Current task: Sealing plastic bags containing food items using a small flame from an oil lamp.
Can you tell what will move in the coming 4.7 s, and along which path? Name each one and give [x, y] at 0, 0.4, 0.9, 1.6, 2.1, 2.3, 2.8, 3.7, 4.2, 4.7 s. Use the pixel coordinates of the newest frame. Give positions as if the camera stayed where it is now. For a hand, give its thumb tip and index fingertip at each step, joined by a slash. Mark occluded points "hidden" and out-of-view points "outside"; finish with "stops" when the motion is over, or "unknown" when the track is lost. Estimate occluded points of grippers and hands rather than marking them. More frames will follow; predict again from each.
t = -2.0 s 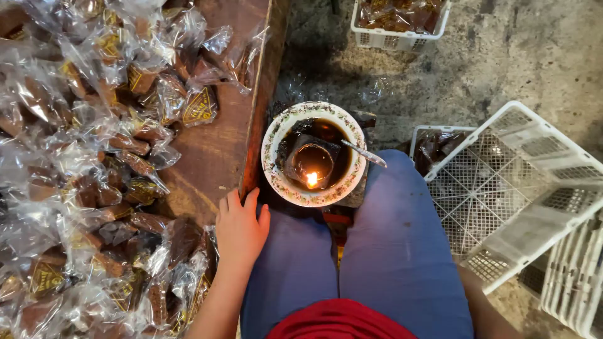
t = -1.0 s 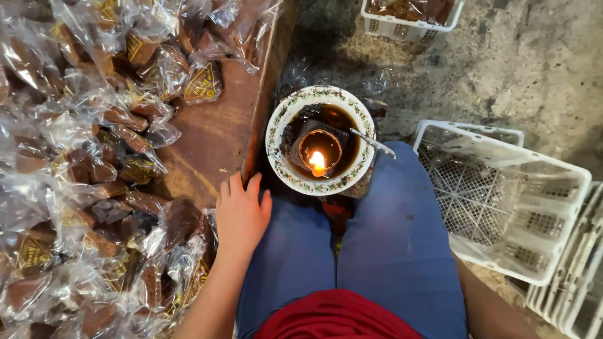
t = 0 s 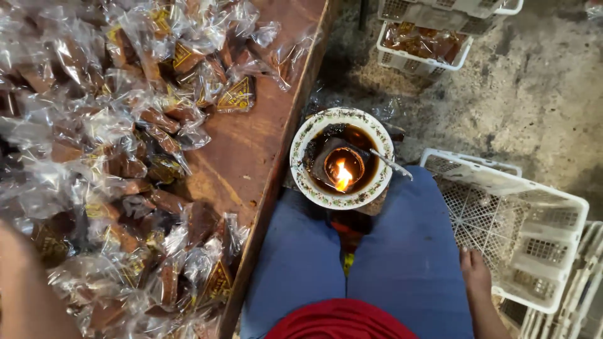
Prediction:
bagged brown triangular snack: hidden hidden hidden hidden [244, 225] [252, 216] [314, 269] [329, 275] [344, 263] [344, 227]
bagged brown snack with yellow label: [236, 96] [236, 96] [236, 106] [240, 121] stops
left hand: [22, 191]/[36, 197] [108, 185]/[112, 188] [169, 160]/[158, 181] [164, 213]/[161, 206] [251, 228]/[235, 226] [239, 204]/[224, 201] [290, 270]/[296, 266] [302, 267]/[298, 270] [351, 280]/[362, 260] [349, 246]/[350, 242]
right hand: [465, 252]/[463, 257] [470, 225]/[463, 222] [439, 236]/[437, 229] [429, 239]/[431, 236] [340, 278]/[335, 275] [341, 283]/[334, 278] [343, 287]/[345, 236] [357, 289]/[358, 291] [352, 262]/[349, 255] [347, 208]/[344, 215]

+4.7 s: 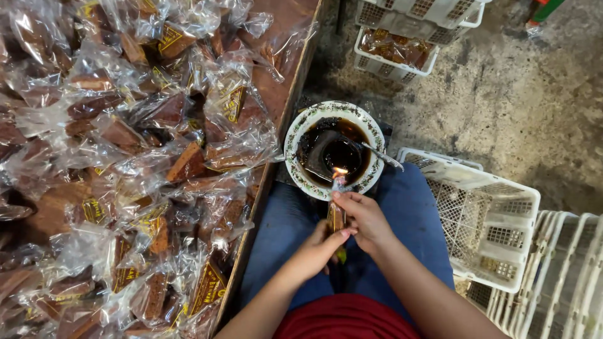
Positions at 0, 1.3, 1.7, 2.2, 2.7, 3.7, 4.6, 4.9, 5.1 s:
bagged brown triangular snack: [336, 215] [453, 233] stops
bagged brown triangular snack: hidden [345, 262] [348, 249] [335, 241] [330, 212] [471, 194] stops
bagged brown triangular snack: hidden hidden hidden hidden hidden [350, 263] [343, 238] [345, 236] [340, 226]
left hand: [344, 232]/[341, 230] [339, 279]/[332, 206] [324, 252]/[329, 247] [353, 248]/[348, 241] [330, 232]/[314, 196] [367, 274]/[372, 249] [319, 224]/[317, 222] [349, 250]/[346, 223] [344, 240]/[343, 224]
right hand: [340, 196]/[337, 203] [368, 240]/[382, 216] [376, 258]/[378, 256] [350, 254]/[349, 218] [345, 202]/[347, 207] [341, 278]/[349, 250] [367, 241]/[367, 254] [371, 223]/[366, 211] [351, 214]/[350, 199]

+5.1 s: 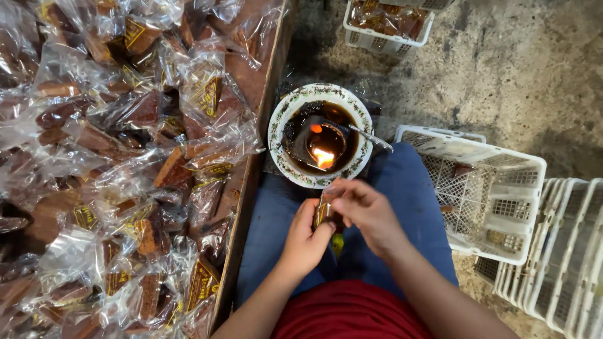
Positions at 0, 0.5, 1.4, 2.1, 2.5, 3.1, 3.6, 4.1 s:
bagged brown triangular snack: [324, 214] [317, 210] hidden [479, 185] stops
bagged brown triangular snack: [212, 169] [212, 169] [321, 237] [323, 219] [323, 210] [488, 192] [448, 183] [448, 183]
bagged brown triangular snack: [213, 148] [213, 148] [213, 148] [213, 148] [213, 148] [213, 148] [319, 236] [345, 227]
left hand: [331, 228]/[329, 211] [325, 229]/[314, 196] [307, 221]/[315, 214] [330, 226]/[319, 219] [333, 228]/[316, 209] [208, 157]/[186, 137] [300, 221]/[298, 211] [352, 236]/[354, 224]
right hand: [334, 201]/[334, 185] [327, 203]/[339, 205] [346, 255]/[351, 187] [313, 228]/[325, 208] [328, 183]/[336, 193] [513, 201]/[508, 216] [349, 214]/[350, 201] [351, 192]/[364, 176]

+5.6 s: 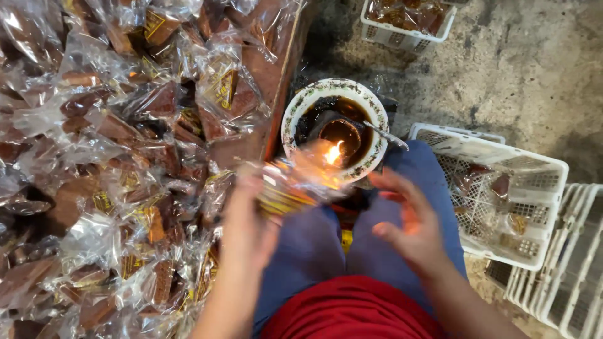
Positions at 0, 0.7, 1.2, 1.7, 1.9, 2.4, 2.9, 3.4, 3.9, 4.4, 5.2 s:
bagged brown triangular snack: [287, 188] [311, 219] [315, 203] [487, 233] hidden hidden hidden hidden hidden hidden hidden
bagged brown triangular snack: [217, 196] [217, 196] [217, 196] [217, 196] [243, 207] [318, 239] [337, 248] [346, 215] [341, 200] [366, 219] [526, 244]
bagged brown triangular snack: hidden hidden hidden hidden hidden hidden [212, 194] [212, 194] [212, 194] [212, 194] [291, 222]
left hand: [258, 186]/[264, 171] [289, 176]/[296, 202] [301, 208]/[311, 201] [399, 240]/[415, 204] [252, 185]/[233, 161] [293, 233]/[312, 219] [335, 241]/[334, 205] [349, 236]/[343, 227] [333, 211]/[330, 200] [357, 230]/[359, 212] [273, 214]/[271, 201]
right hand: [374, 231]/[385, 174] [337, 256]/[321, 219] [337, 197]/[337, 203] [386, 237]/[380, 232] [374, 219]/[371, 239] [333, 243]/[319, 212] [349, 226]/[338, 195] [371, 192]/[379, 175] [341, 178]/[341, 185] [378, 233]/[365, 203] [340, 256]/[358, 200]

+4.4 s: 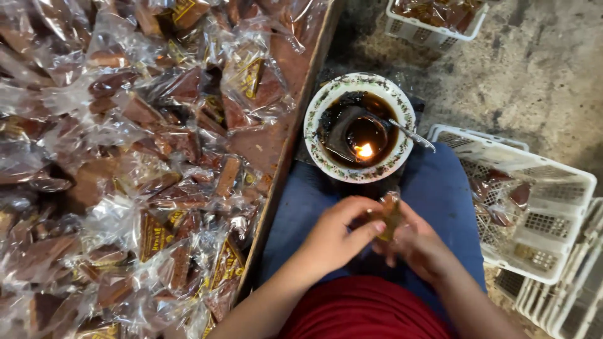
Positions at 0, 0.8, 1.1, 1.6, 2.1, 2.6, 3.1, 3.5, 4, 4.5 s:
bagged brown triangular snack: [388, 218] [559, 259] [559, 259] [559, 259] [559, 259] [559, 259] hidden hidden hidden hidden
bagged brown triangular snack: [228, 177] [312, 215] [360, 231] [359, 256] [368, 238] [365, 213] [354, 223] [355, 203] [373, 216] [520, 194]
left hand: [379, 229]/[381, 210] [294, 207]/[293, 193] [362, 249]/[355, 212] [352, 227]/[358, 213] [352, 231]/[353, 205] [344, 197]/[335, 167] [362, 229]/[364, 218] [364, 220]/[355, 211] [368, 227]/[374, 180] [244, 122]/[244, 107]
right hand: [397, 233]/[383, 201] [357, 254]/[382, 198] [349, 257]/[358, 211] [347, 275]/[359, 273] [418, 223]/[394, 215] [404, 209]/[395, 209] [356, 245]/[376, 209] [364, 178]/[362, 186] [375, 220]/[373, 193] [558, 209]/[575, 203]

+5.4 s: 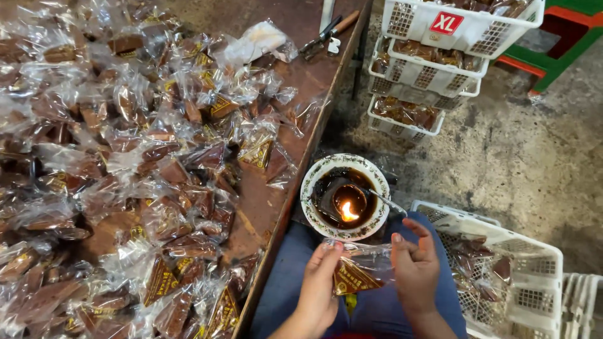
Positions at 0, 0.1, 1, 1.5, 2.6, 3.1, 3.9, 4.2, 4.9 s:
bagged brown triangular snack: [354, 273] [354, 271] [370, 273] [359, 269] [361, 266] [471, 246] hidden hidden hidden
bagged brown triangular snack: [174, 172] [174, 172] [174, 172] [174, 172] [174, 172] [170, 181] [340, 283] [336, 274] [348, 267]
left hand: [338, 248]/[345, 245] [335, 246]/[332, 253] [354, 286]/[362, 268] [362, 280]/[364, 279] [350, 284]/[361, 246] [214, 200]/[185, 192] [321, 256]/[325, 263] [316, 247]/[316, 248] [354, 285]/[358, 274]
right hand: [398, 241]/[405, 224] [403, 236]/[405, 234] [395, 260]/[383, 261] [361, 279]/[357, 259] [359, 283]/[357, 250] [491, 255]/[506, 239] [399, 254]/[405, 242] [357, 283]/[361, 289] [348, 260]/[348, 264]

